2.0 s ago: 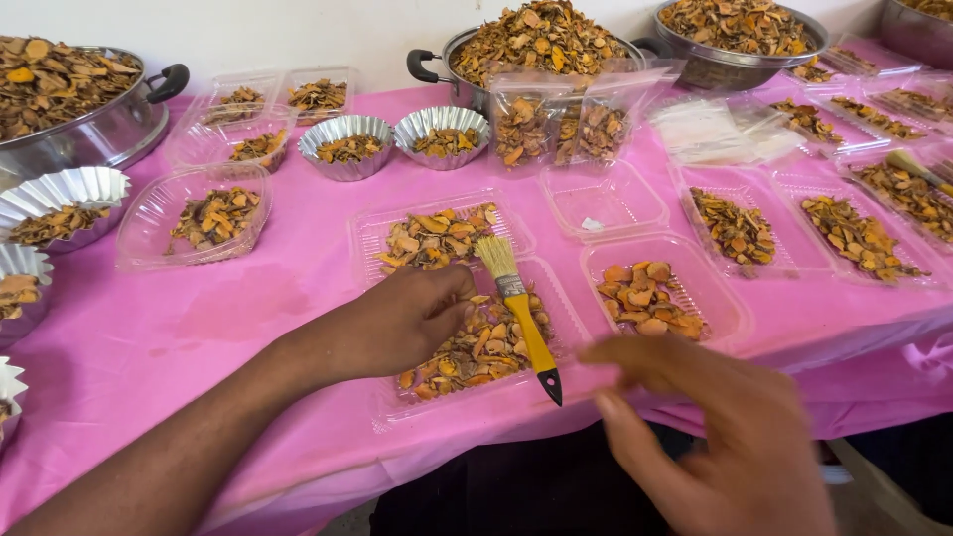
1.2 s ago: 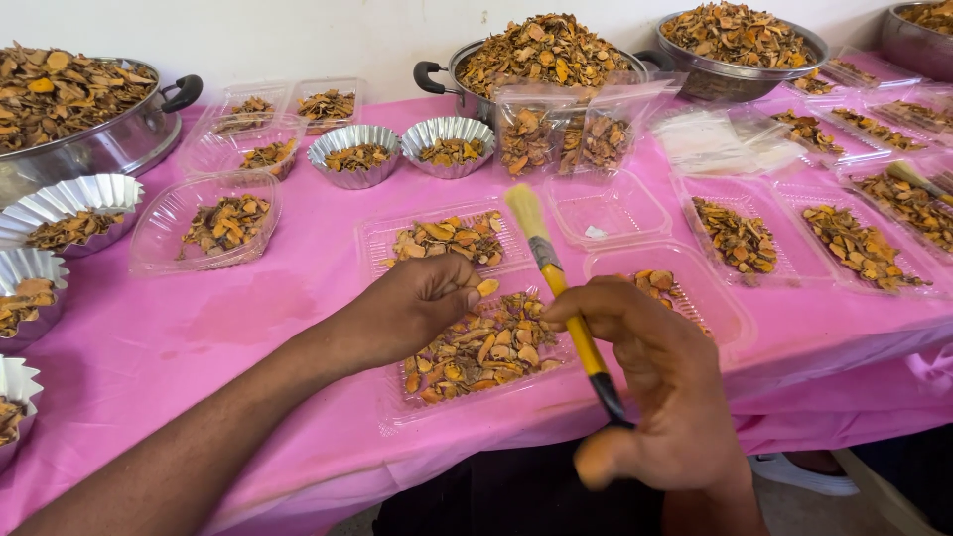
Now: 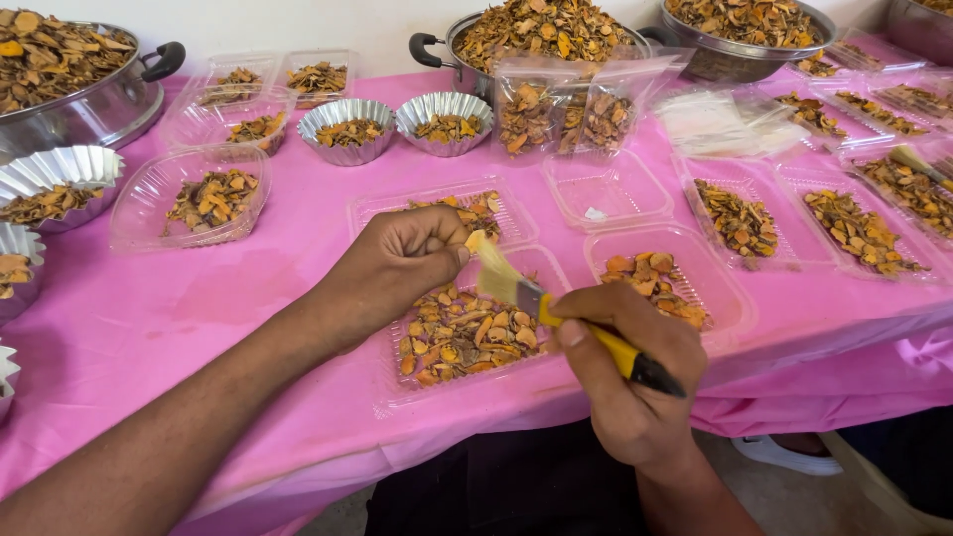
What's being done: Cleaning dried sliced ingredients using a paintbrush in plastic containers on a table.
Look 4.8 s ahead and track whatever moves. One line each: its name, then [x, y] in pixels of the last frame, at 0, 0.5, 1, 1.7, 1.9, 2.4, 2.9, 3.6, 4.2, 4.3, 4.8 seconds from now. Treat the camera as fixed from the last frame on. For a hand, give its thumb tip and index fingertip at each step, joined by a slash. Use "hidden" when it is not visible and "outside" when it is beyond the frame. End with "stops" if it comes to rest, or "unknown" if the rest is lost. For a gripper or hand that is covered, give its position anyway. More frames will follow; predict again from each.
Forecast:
yellow-handled paintbrush: [573, 320] [544, 297] [552, 299] [564, 284] [567, 284] [588, 297] [598, 305] [575, 275] [610, 266] [579, 280] [541, 283]
small oval dried slice: [475, 241] [499, 292] [508, 286] hidden hidden hidden hidden hidden hidden hidden hidden
pale orange dried slice: hidden hidden hidden hidden hidden [481, 304] [469, 241] [529, 284] hidden hidden hidden
left hand: [460, 257]/[452, 269] [490, 293]/[494, 315] [494, 282]/[487, 304] [457, 327]/[436, 337] [474, 330]/[444, 338] [461, 305]/[450, 314] [458, 241]/[452, 257] [503, 300]/[487, 315] [487, 327]/[513, 313] [488, 323]/[500, 327] [504, 289]/[484, 309]
right hand: [579, 316]/[564, 307] [511, 303]/[506, 290] [521, 293]/[526, 291] [566, 303]/[543, 291] [569, 301]/[547, 290] [603, 313]/[594, 284] [605, 324]/[594, 292] [545, 292]/[547, 286] [590, 284]/[570, 275] [559, 300]/[539, 292] [502, 310]/[502, 295]

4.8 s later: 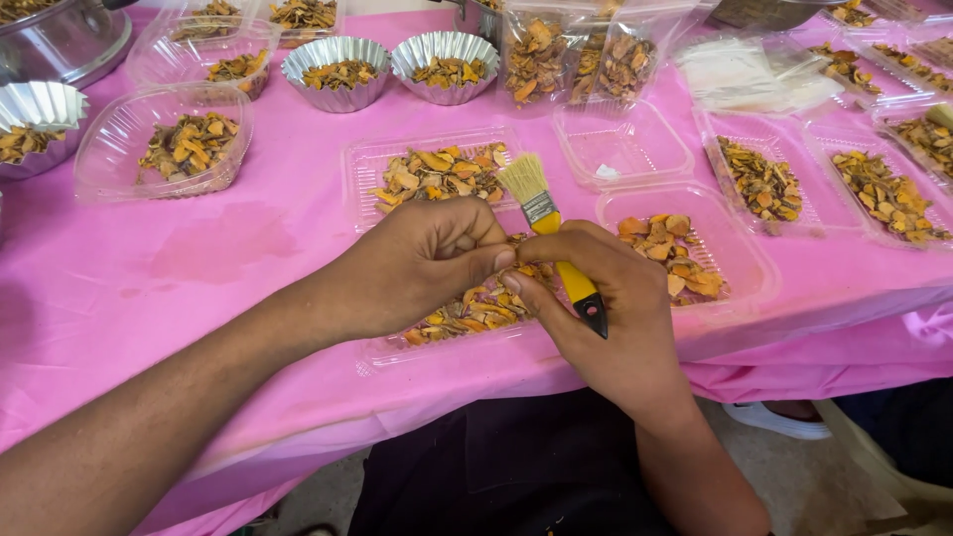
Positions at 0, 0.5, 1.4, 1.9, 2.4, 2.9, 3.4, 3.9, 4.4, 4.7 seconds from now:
yellow-handled paintbrush: [555, 246] [564, 239] [612, 288] [631, 259] [568, 260] [646, 279] [605, 298] [645, 240] [663, 235] [578, 259]
yellow-orange dried slice: [514, 256] [512, 244] [485, 215] [489, 226] [523, 260] [495, 216] [485, 204] hidden hidden hidden
left hand: [512, 253]/[490, 273] [508, 253]/[491, 266] [471, 228]/[443, 240] [472, 236]/[442, 247] [510, 265]/[507, 278] [484, 239]/[460, 258] [479, 232]/[456, 247] [505, 273]/[493, 277] [446, 292]/[432, 302] [447, 291]/[440, 302]
right hand: [510, 275]/[510, 258] [512, 275]/[514, 246] [620, 290]/[612, 250] [617, 271]/[593, 253] [526, 270]/[529, 261] [645, 297]/[648, 247] [599, 286]/[578, 256] [597, 240]/[607, 234] [635, 253]/[620, 239] [561, 285]/[540, 272]

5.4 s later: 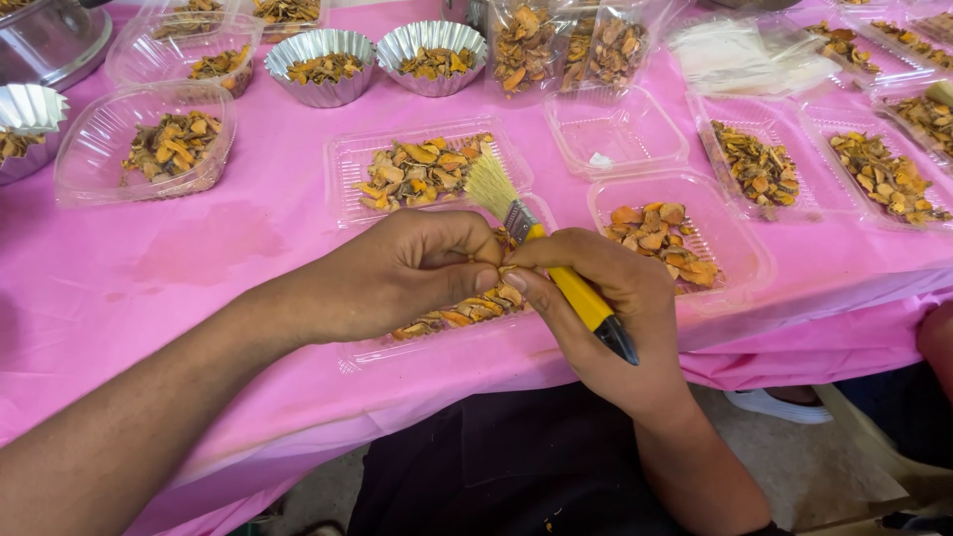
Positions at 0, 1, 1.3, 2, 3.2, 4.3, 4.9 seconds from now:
yellow-handled paintbrush: [549, 259] [632, 269] [595, 274] [562, 297] [562, 291] [604, 270] [582, 277]
long orange dried slice: [503, 271] [482, 197] [449, 179] [461, 188] [455, 191] [475, 208] [518, 274]
left hand: [498, 271]/[490, 292] [463, 194]/[467, 213] [441, 175]/[454, 192] [452, 187]/[446, 220] [456, 189]/[449, 223] [454, 238]/[481, 227] [502, 274]/[513, 274]
right hand: [511, 273]/[507, 265] [644, 273]/[653, 231] [594, 267]/[591, 231] [569, 286]/[555, 252] [563, 282]/[553, 253] [604, 276]/[588, 250] [530, 277]/[539, 270]

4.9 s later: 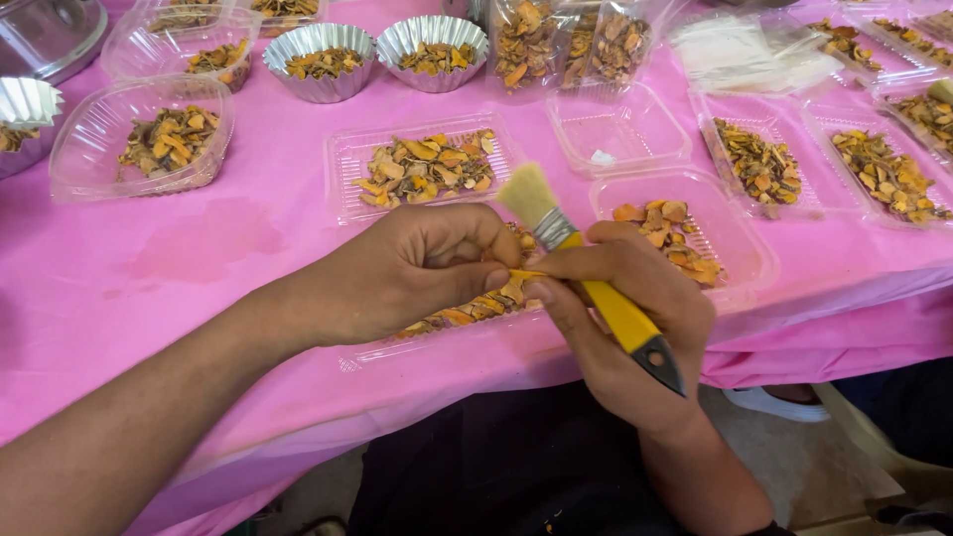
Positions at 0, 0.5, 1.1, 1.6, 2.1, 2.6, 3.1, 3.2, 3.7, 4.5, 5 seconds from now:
yellow-handled paintbrush: [590, 277] [799, 213] [657, 272] [608, 275] [585, 309] [599, 272] [572, 266] [575, 268] [641, 315] [611, 254] [796, 207]
long orange dried slice: [526, 274] [703, 262] stops
narrow tan dried slice: hidden hidden [485, 215] [476, 211] [479, 207] [468, 226] [500, 276] [511, 266] [494, 233] [525, 247] hidden
left hand: [508, 273]/[520, 274] [442, 268]/[422, 280] [476, 213]/[448, 247] [455, 230]/[480, 218] [455, 238]/[479, 219] [454, 246]/[471, 235] [466, 292]/[496, 294] [479, 284]/[499, 295] [487, 218]/[456, 261] [495, 234]/[487, 269] [487, 267]/[487, 283]
right hand: [537, 276]/[547, 269] [749, 193]/[734, 192] [684, 286]/[652, 238] [618, 275]/[586, 243] [602, 294]/[559, 270] [621, 262]/[585, 242] [522, 277]/[521, 263] [526, 273]/[524, 263] [649, 318]/[639, 269] [574, 254]/[562, 231] [769, 181]/[749, 169]

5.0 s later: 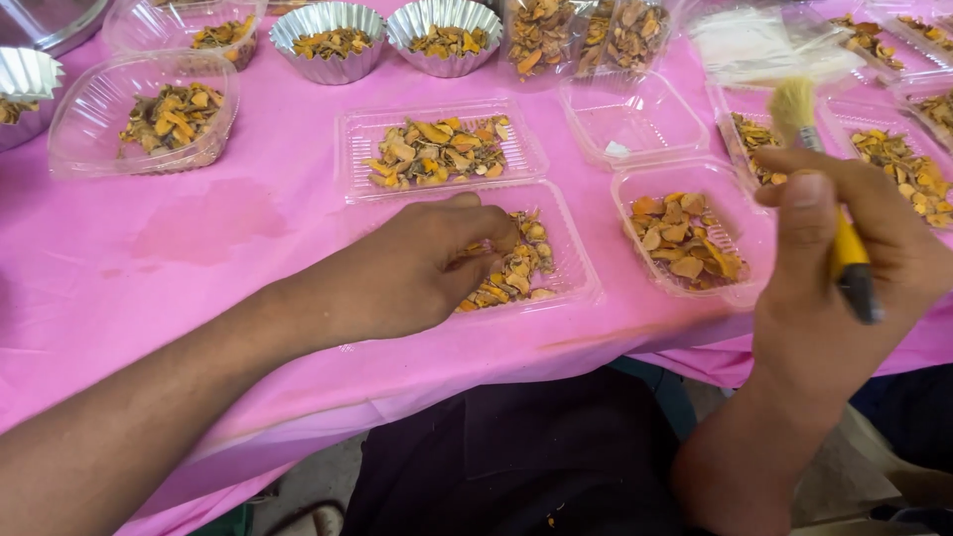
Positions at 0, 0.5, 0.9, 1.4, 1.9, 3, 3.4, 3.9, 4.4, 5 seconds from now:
yellow-handled paintbrush: [826, 201] [577, 252] [580, 248] [575, 252] [576, 254] [567, 276] [619, 259] [619, 311] [595, 291] [574, 279]
left hand: [497, 257]/[496, 274] [449, 262]/[432, 269] [449, 215]/[442, 237] [393, 308]/[387, 288] [459, 236]/[426, 254] [496, 255]/[475, 280] [490, 256]/[459, 270] [458, 230]/[441, 237] [368, 303]/[353, 301] [405, 238]/[366, 256]
right hand: [800, 173]/[776, 161] [556, 260]/[528, 240] [559, 258]/[526, 243] [552, 264]/[520, 245] [550, 266]/[519, 250] [522, 284]/[516, 266] [612, 263]/[592, 237] [616, 303]/[593, 269] [572, 277]/[555, 251] [553, 277]/[535, 248]

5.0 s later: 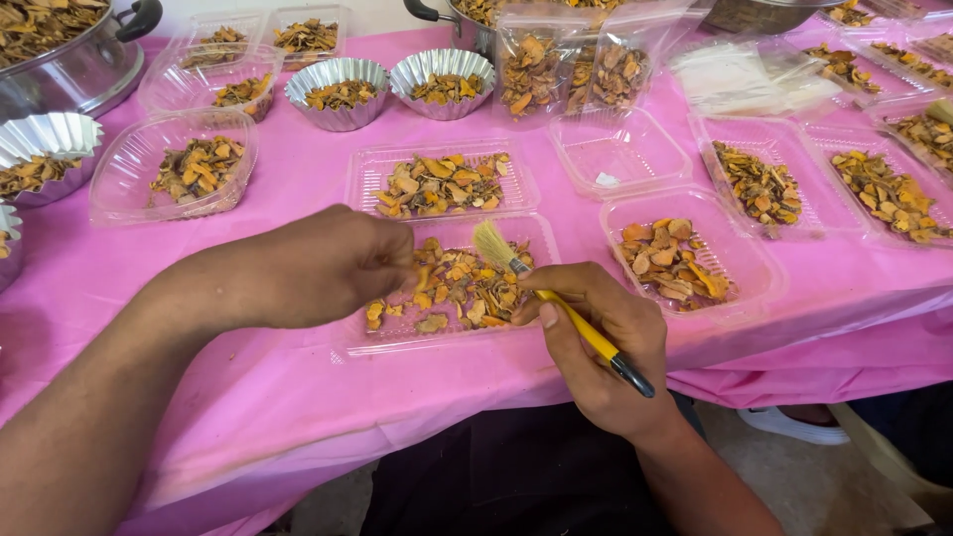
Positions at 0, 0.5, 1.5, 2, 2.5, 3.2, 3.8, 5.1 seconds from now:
yellow-handled paintbrush: [563, 308] [560, 285] [594, 336] [611, 339] [552, 318] [568, 300] [604, 344] [666, 281]
round yellow dried slice: hidden [517, 283] [482, 249] [478, 235] [510, 297] [518, 297] [477, 250] hidden
left hand: [410, 274]/[375, 292] [509, 300]/[494, 310] [481, 256]/[442, 280] [475, 246]/[431, 272] [507, 310]/[474, 327] [502, 303]/[501, 309] [481, 271]/[437, 284] [469, 265]/[474, 266]
right hand: [544, 307]/[526, 281] [522, 297]/[517, 295] [605, 341]/[575, 302] [616, 333]/[585, 307] [521, 316]/[530, 288] [537, 301]/[538, 289] [597, 352]/[593, 309] [619, 269]/[627, 268]

